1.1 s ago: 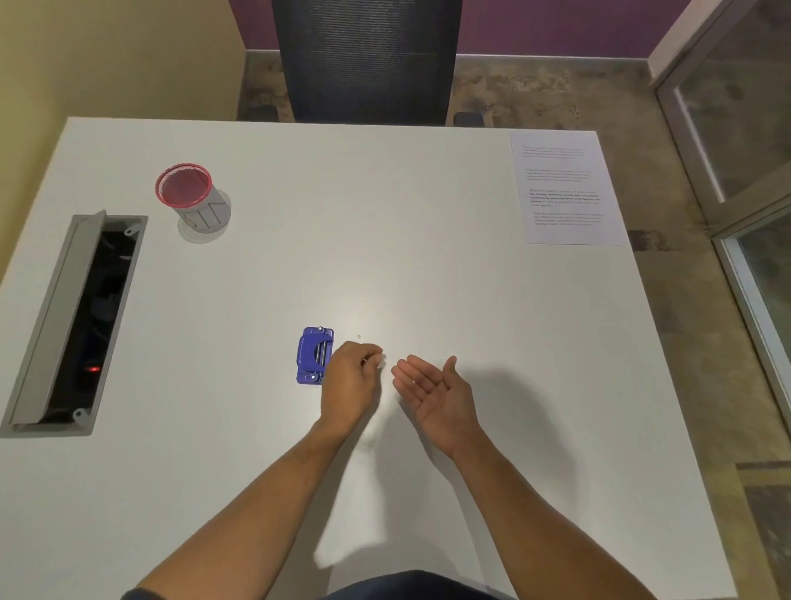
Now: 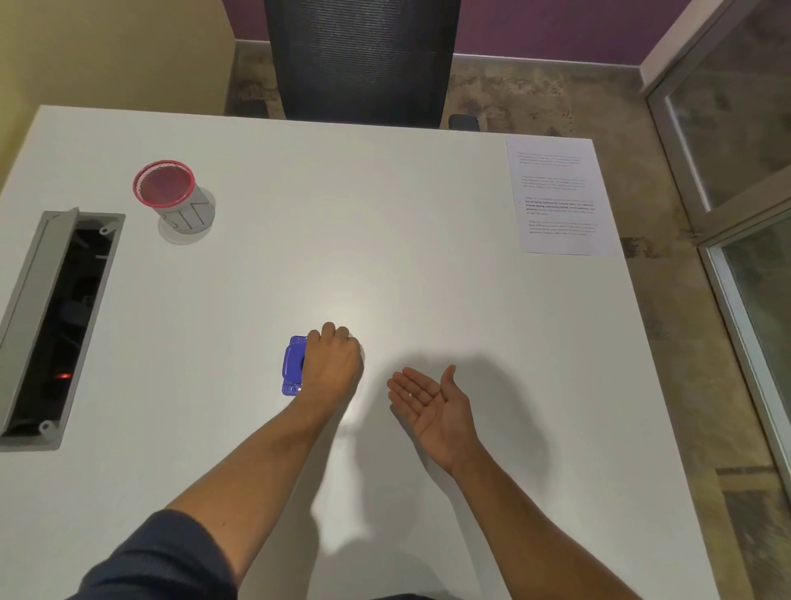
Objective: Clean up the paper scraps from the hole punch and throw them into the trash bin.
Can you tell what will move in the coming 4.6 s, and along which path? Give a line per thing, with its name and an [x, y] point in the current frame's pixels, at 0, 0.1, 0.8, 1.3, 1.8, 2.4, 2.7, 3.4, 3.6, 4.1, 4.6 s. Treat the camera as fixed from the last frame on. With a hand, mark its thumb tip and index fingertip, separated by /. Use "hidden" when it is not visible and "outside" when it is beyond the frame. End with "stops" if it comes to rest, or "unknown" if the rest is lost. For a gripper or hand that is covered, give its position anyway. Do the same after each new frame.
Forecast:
tiny white paper scraps: [412, 395] [411, 397] [411, 396] [400, 394] [389, 393] [363, 373] [358, 369] [382, 395] stops
left hand: [335, 354]/[342, 355] [337, 352]/[344, 352] [353, 344]/[348, 352] [389, 377]/[388, 394] [308, 370]/[318, 372] [291, 361]/[289, 359] [290, 362]/[289, 358] [311, 398]/[309, 406] [307, 396]/[309, 402] [307, 385]/[313, 382] [314, 385]/[317, 369]
right hand: [446, 365]/[403, 377] [444, 366]/[402, 378] [445, 365]/[403, 377] [433, 365]/[391, 371] [423, 367]/[383, 376] [392, 347]/[355, 358] [389, 342]/[351, 353] [414, 370]/[376, 378] stops

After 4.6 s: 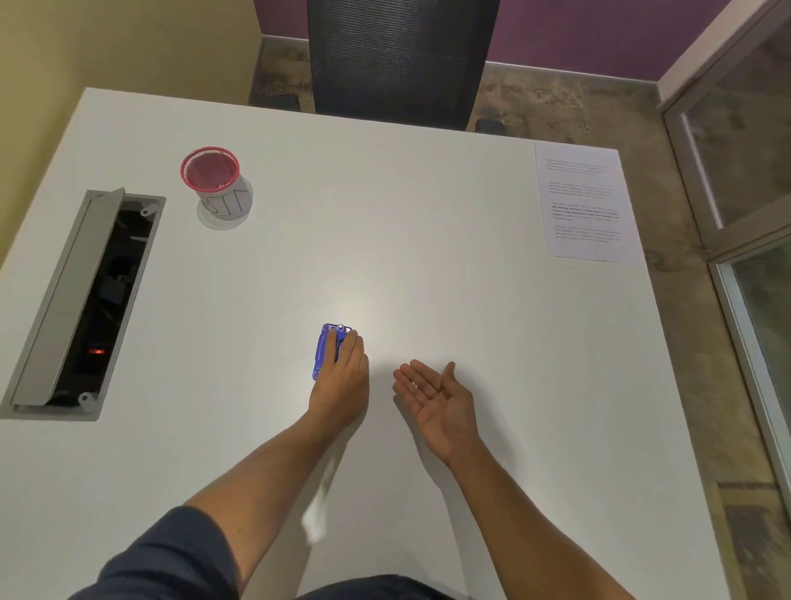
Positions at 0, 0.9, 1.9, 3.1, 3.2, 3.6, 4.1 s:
blue hole punch: [330, 350] [330, 350] [334, 353] [254, 308] [247, 298] [223, 278] [219, 271]
tiny white paper scraps: [415, 386] hidden [411, 394] [352, 333] [338, 314] [270, 235] hidden
left hand: [346, 373]/[348, 357] [411, 400]/[407, 399] [314, 355]/[312, 348] [231, 307]/[234, 301] [223, 296]/[227, 291] [197, 277]/[201, 273] [197, 271]/[203, 264]
right hand: [443, 365]/[409, 370] [443, 377]/[399, 377] [441, 372]/[405, 378] [381, 314]/[349, 321] [365, 294]/[334, 302] [296, 212]/[266, 221] [213, 116]/[213, 138]

